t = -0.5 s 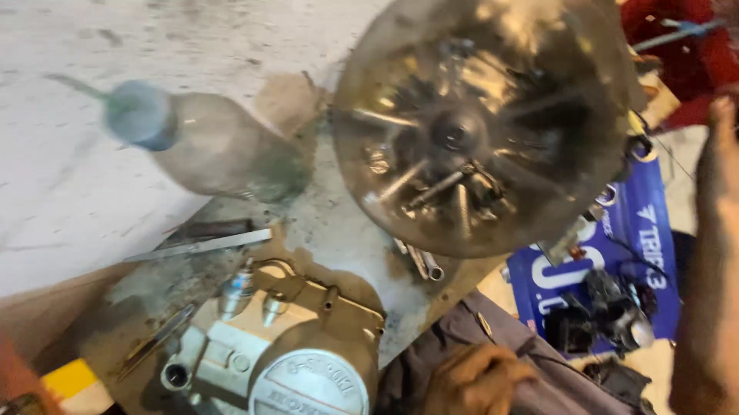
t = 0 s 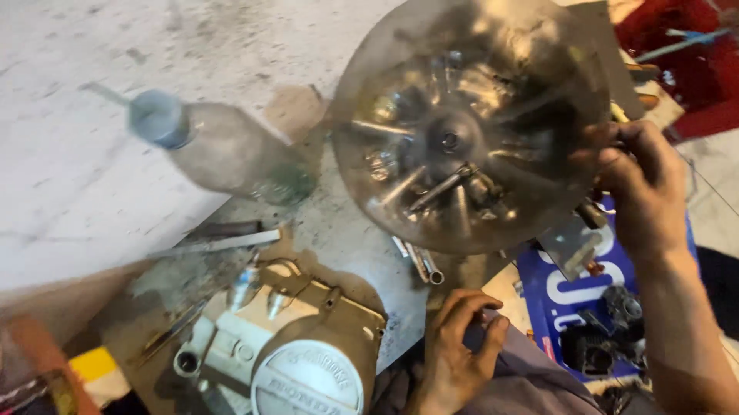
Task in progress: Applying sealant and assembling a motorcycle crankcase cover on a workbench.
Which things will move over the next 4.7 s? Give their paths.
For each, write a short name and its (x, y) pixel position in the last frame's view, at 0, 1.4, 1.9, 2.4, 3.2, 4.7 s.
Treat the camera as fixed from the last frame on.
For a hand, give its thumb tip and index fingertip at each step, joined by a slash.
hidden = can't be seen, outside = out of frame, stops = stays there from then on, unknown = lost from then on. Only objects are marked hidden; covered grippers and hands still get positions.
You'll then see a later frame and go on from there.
round metal tray with bolts: (471, 123) hidden (483, 231) (438, 137) (441, 116) (441, 116)
black rag: hidden (541, 72) (636, 114) (716, 150) (514, 356) (325, 270)
silver Honda crankcase cover: (286, 344) (286, 344) (286, 344) (286, 344) (286, 344) (308, 352)
dark flat rectangular block: (605, 58) (591, 7) (593, 34) (593, 34) hidden hidden
right hand: (607, 154)/(610, 137) (582, 125)/(576, 85) unknown

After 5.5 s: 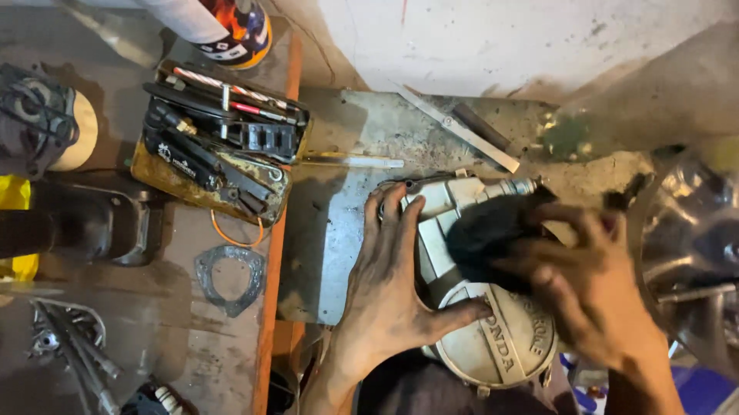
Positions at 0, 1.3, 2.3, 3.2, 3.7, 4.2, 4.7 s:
black rag: (497, 236) (453, 181) (453, 191) (427, 201) (433, 197) (386, 212) (507, 214)
silver Honda crankcase cover: (476, 282) (481, 287) (482, 296) (474, 292) stops
left hand: (482, 314)/(409, 200) (487, 309)/(398, 190) (462, 245)/(420, 178) (439, 260)/(367, 196) (438, 260)/(369, 195) (442, 263)/(368, 195) (438, 264)/(367, 203)
right hand: (540, 265)/(518, 249) (448, 210)/(420, 179) (451, 202)/(473, 172) (463, 219)/(430, 210) (413, 193)/(384, 175) (439, 215)/(401, 227) (528, 247)/(474, 229)

